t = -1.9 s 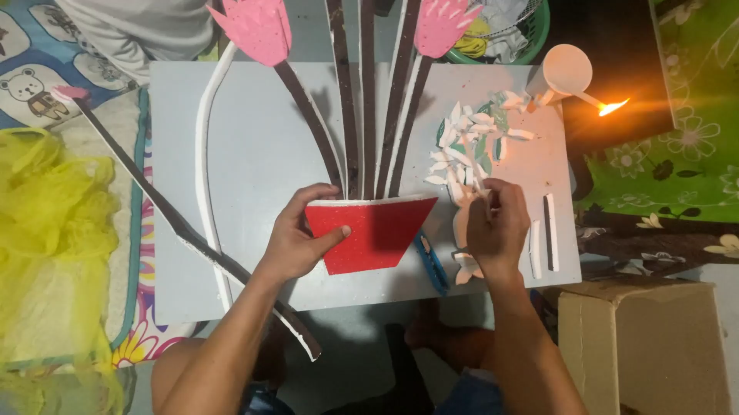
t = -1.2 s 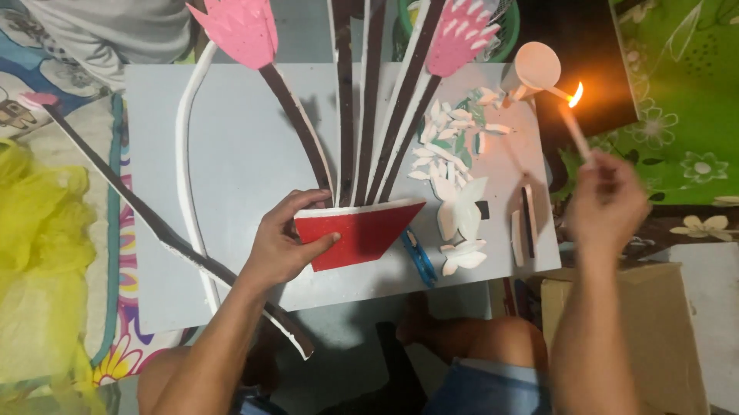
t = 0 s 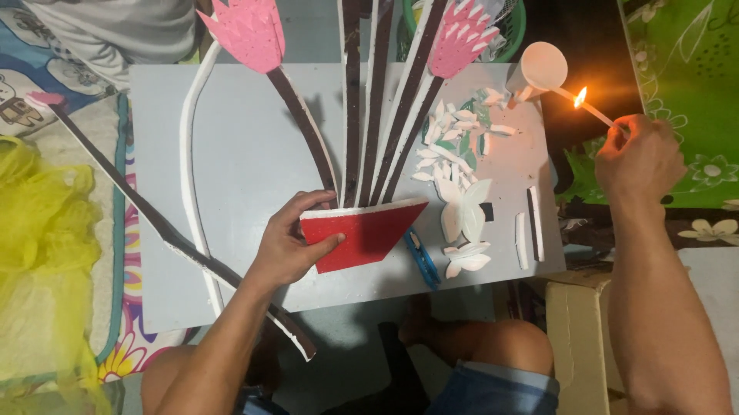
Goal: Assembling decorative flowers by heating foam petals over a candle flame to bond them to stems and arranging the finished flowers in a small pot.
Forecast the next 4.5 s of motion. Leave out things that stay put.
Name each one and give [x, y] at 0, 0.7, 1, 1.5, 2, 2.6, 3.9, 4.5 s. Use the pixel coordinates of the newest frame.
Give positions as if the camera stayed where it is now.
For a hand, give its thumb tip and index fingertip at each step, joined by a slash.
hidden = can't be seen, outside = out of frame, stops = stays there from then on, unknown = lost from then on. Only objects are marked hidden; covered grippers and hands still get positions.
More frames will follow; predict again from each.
red foam pot with pink flowers: [361, 222] [361, 228] [357, 229] [355, 230] [352, 233] [349, 232] [367, 223] [370, 225]
translucent glue stick: [598, 115] [454, 187] [378, 217] [369, 215] hidden hidden [495, 211] [489, 236]
right hand: [619, 134]/[622, 133] [479, 200]/[477, 186] [401, 215]/[387, 213] [387, 210]/[375, 211] [370, 213]/[371, 214] [353, 215]/[367, 216] [497, 217]/[501, 212] [387, 244]/[390, 222]

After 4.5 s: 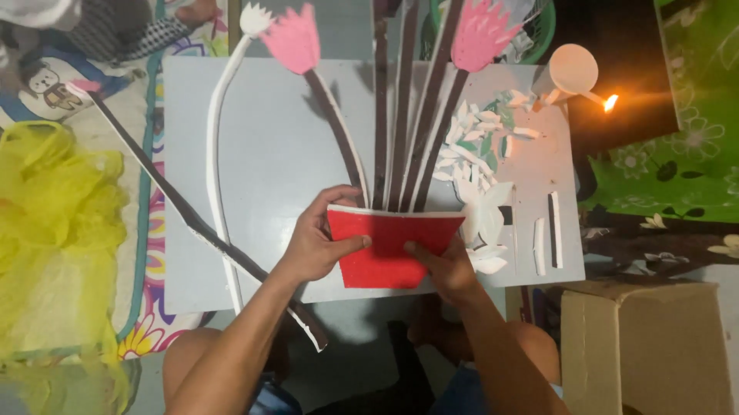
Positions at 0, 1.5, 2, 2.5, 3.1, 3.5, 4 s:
left hand: [371, 247]/[358, 193] [367, 236]/[355, 205] [361, 234]/[355, 208] [362, 233]/[355, 204] [362, 233]/[355, 205] [359, 233]/[354, 205] [361, 232]/[357, 211]

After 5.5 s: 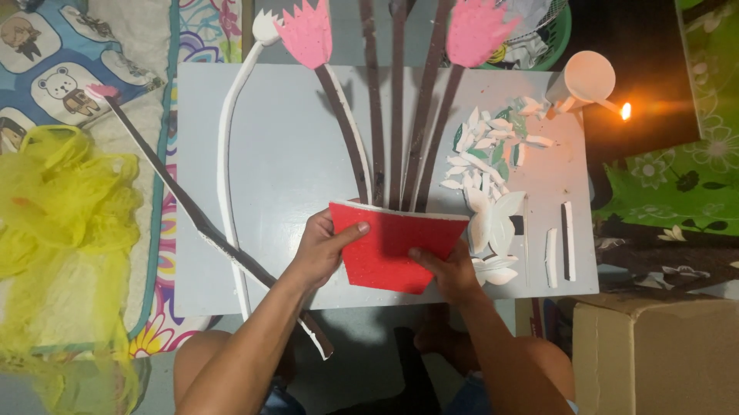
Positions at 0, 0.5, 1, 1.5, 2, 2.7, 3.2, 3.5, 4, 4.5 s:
red foam pot with pink flowers: [396, 226] [374, 227] [370, 214] [364, 211] stops
translucent glue stick: [527, 248] [527, 248] [527, 248] [527, 248] [527, 248] [527, 248] [527, 248] [530, 238] [563, 225] [638, 150]
left hand: [364, 229]/[365, 210] [365, 217]/[368, 206] [342, 221]/[355, 203] [345, 221]/[337, 204] [373, 225]/[379, 202] [395, 245]/[396, 220] stops
right hand: [414, 257]/[416, 235] [358, 290]/[389, 228] [347, 283]/[377, 225] [345, 285]/[360, 235] [382, 249]/[382, 231] [407, 245]/[411, 219] [536, 255]/[534, 254] [526, 255]/[531, 254] [564, 246]/[565, 241] [629, 177]/[619, 179]

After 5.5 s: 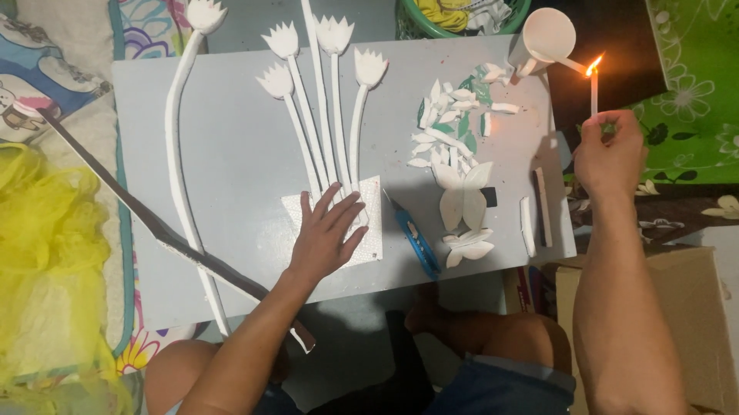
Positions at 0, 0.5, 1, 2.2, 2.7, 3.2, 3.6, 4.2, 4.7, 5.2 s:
red foam pot with pink flowers: [334, 197] [334, 197] [334, 197] [334, 197] [334, 197] [334, 197] [334, 197] [334, 197] [335, 192] [343, 185]
translucent glue stick: [595, 98] [420, 214] [383, 228] [519, 215] [511, 220] stops
left hand: [366, 228]/[362, 205] [366, 225]/[363, 204] [366, 225]/[363, 203] [363, 224]/[362, 209] [369, 226]/[363, 205] [374, 230]/[363, 211] [374, 227]/[364, 213] [366, 224]/[359, 204] [321, 210]/[302, 183] [308, 208]/[329, 164]
right hand: [592, 126]/[593, 124] [440, 228]/[429, 219] [396, 237]/[392, 235] [527, 208]/[520, 207] [519, 210]/[526, 211] [591, 408]/[507, 297] unknown

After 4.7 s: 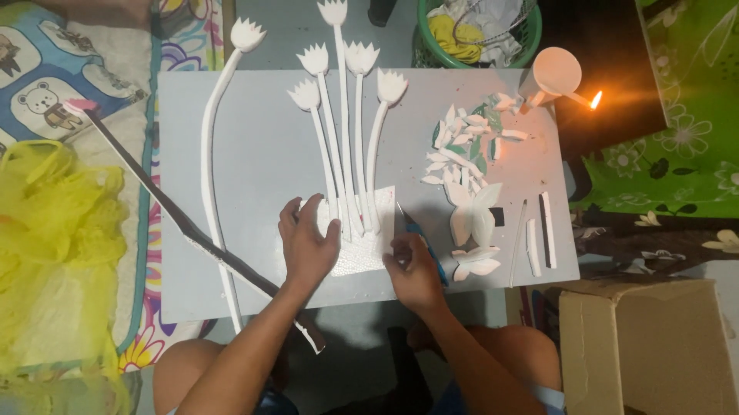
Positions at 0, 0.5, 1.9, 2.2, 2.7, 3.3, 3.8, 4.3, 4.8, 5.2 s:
red foam pot with pink flowers: [352, 206] [365, 199] [363, 234] [368, 243] [373, 258] [377, 258] [367, 248] [364, 245] [366, 245] [370, 252]
blue utility knife: [420, 239] [420, 239] [420, 239] [420, 239] [420, 239] [420, 239] [420, 239] [422, 247] [428, 258] [428, 281]
left hand: [338, 223]/[321, 197] [333, 219]/[350, 180] [346, 245]/[335, 217] [351, 258]/[339, 223] [354, 267]/[352, 236] [357, 263]/[357, 234] [347, 252]/[344, 224] [344, 250]/[342, 221] [346, 248]/[344, 222] [349, 254]/[349, 227]
right hand: [387, 256]/[394, 243] [374, 270]/[376, 273] [393, 233]/[402, 210] [415, 212]/[421, 202] [398, 222]/[396, 214] [401, 221]/[399, 214] [418, 228]/[420, 222] [413, 256]/[429, 256] [426, 249]/[436, 252] [407, 220]/[409, 211]

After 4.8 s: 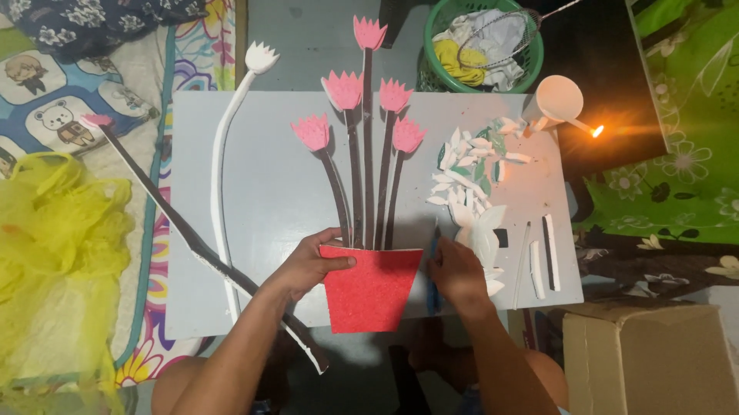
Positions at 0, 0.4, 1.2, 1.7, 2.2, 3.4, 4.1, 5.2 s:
blue utility knife: [433, 274] [432, 297] stops
left hand: [351, 262]/[349, 236] [354, 268]/[354, 241] [357, 264]/[352, 236] [359, 264]/[352, 236] [360, 259]/[345, 229] [368, 262]/[364, 235] [357, 258]/[354, 229] [368, 264]/[360, 233]
right hand: [430, 264]/[440, 268] [412, 236]/[413, 227] [395, 235]/[399, 226] [395, 235]/[401, 222] [394, 235]/[397, 222] [383, 243]/[384, 223] [385, 255]/[389, 229] [377, 253]/[386, 231]

